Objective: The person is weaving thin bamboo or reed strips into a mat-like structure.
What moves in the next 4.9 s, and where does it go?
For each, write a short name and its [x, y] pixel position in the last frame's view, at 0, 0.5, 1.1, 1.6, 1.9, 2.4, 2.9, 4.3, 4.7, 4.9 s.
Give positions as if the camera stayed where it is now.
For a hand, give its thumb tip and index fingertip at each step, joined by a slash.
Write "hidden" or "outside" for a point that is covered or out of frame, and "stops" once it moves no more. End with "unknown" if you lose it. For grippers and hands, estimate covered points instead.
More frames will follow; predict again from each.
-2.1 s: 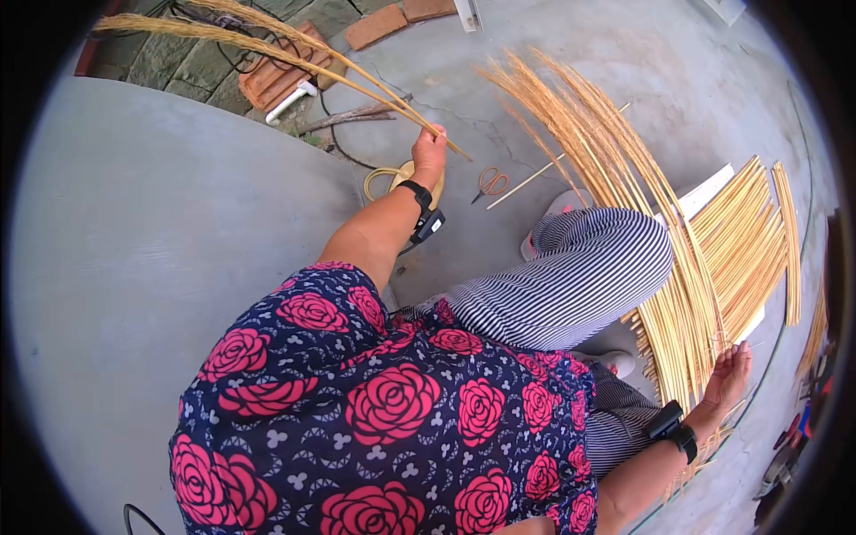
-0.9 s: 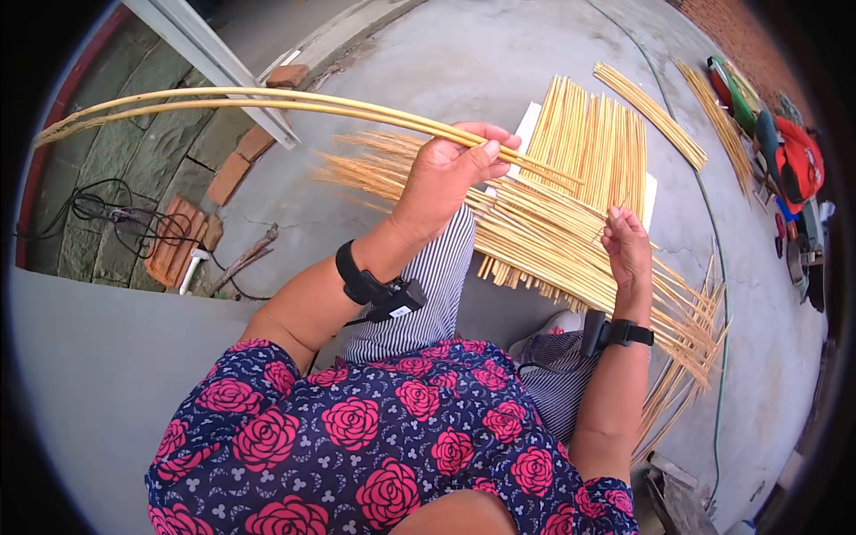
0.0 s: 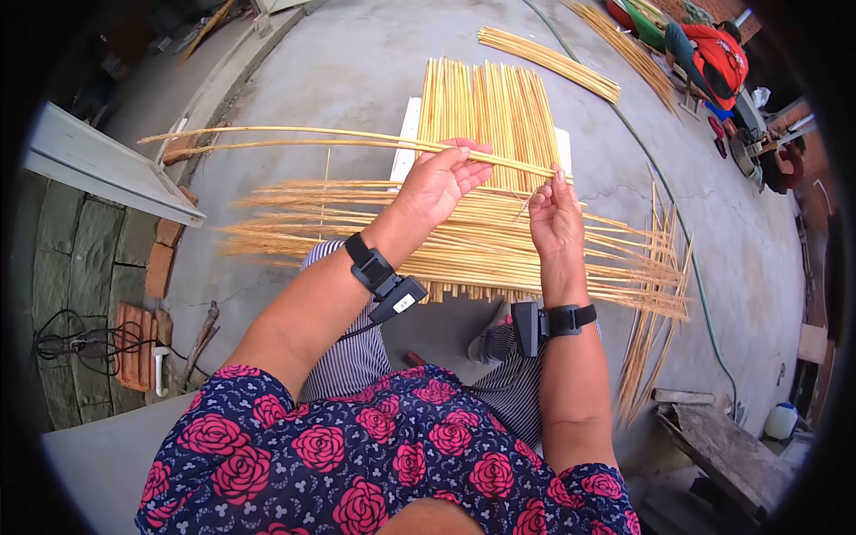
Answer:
pair of long reed stalks with feathery tips: [368, 138] [375, 125] [398, 128] [335, 83] [464, 67] [556, 163] [539, 176] [527, 175] [518, 162] [522, 157]
thin binding twine: [520, 211] [530, 207] [529, 205] [519, 214] [516, 206] [515, 213] [538, 213] [526, 207] stops
left hand: [466, 149]/[474, 144] [426, 122]/[439, 127] [394, 116]/[397, 119] [361, 86]/[373, 86] [456, 150]/[457, 161] [494, 213]/[492, 212] [498, 188]/[512, 162] [399, 148]/[396, 140] [369, 116]/[378, 119] [363, 115]/[374, 118]
right hand: [562, 172]/[555, 169] [584, 177]/[580, 177] [565, 178]/[563, 182] [543, 195]/[541, 194] [539, 180]/[536, 175] [528, 177]/[524, 173] [584, 186]/[579, 179] [592, 194]/[589, 199] [595, 193]/[587, 185] [594, 183]/[587, 181]

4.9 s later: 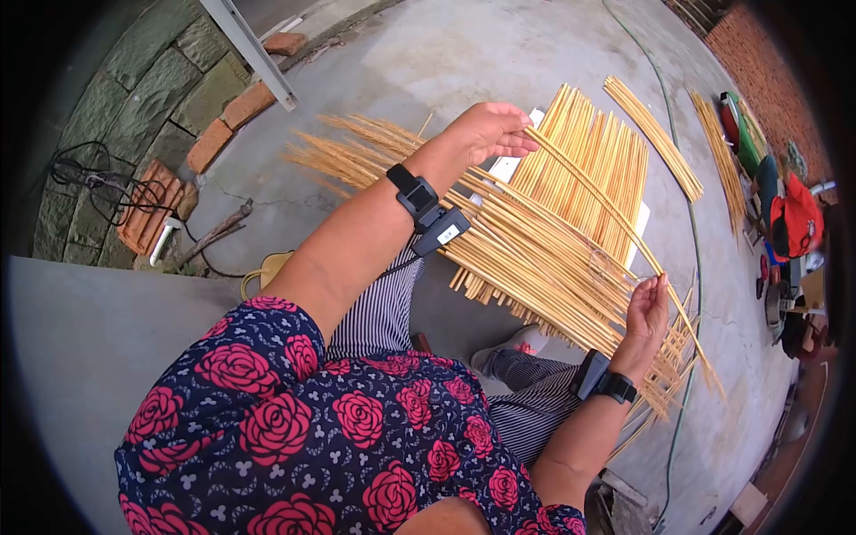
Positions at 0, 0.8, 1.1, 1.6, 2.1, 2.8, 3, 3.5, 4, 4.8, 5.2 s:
pair of long reed stalks with feathery tips: [631, 234] [639, 247] [641, 248] [632, 232] [626, 225] [649, 248] [653, 250] [643, 247] [630, 243] [614, 242] [631, 246]
left hand: [527, 118]/[530, 124] [522, 118]/[528, 125] [521, 114]/[526, 122] [539, 113]/[546, 117] [534, 110]/[545, 120] [529, 114]/[536, 122] [523, 114]/[530, 123] [520, 115]/[519, 122] [594, 222]/[611, 211] [587, 235]/[591, 229] [592, 233]/[600, 222]

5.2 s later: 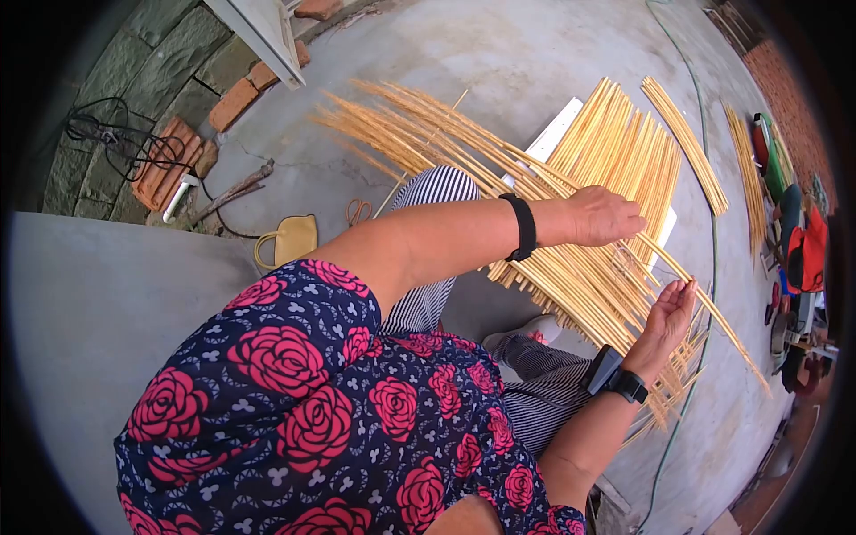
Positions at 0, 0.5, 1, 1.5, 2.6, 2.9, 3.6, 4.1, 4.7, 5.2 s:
pair of long reed stalks with feathery tips: [661, 254] [660, 253] [656, 261] [655, 251] [631, 239] [630, 241] [632, 238] [621, 228] stops
thin binding twine: [634, 272] [633, 276] [633, 279] [634, 266] [629, 254] [627, 251] [620, 264] [612, 256] stops
left hand: [626, 236]/[635, 226] [631, 230]/[651, 224] [625, 239]/[646, 232] [635, 234]/[639, 233] [614, 223]/[614, 227] [613, 225]/[612, 226] [614, 224]/[615, 223] [612, 223]/[617, 223] [604, 213]/[605, 214] [604, 216]/[602, 216]

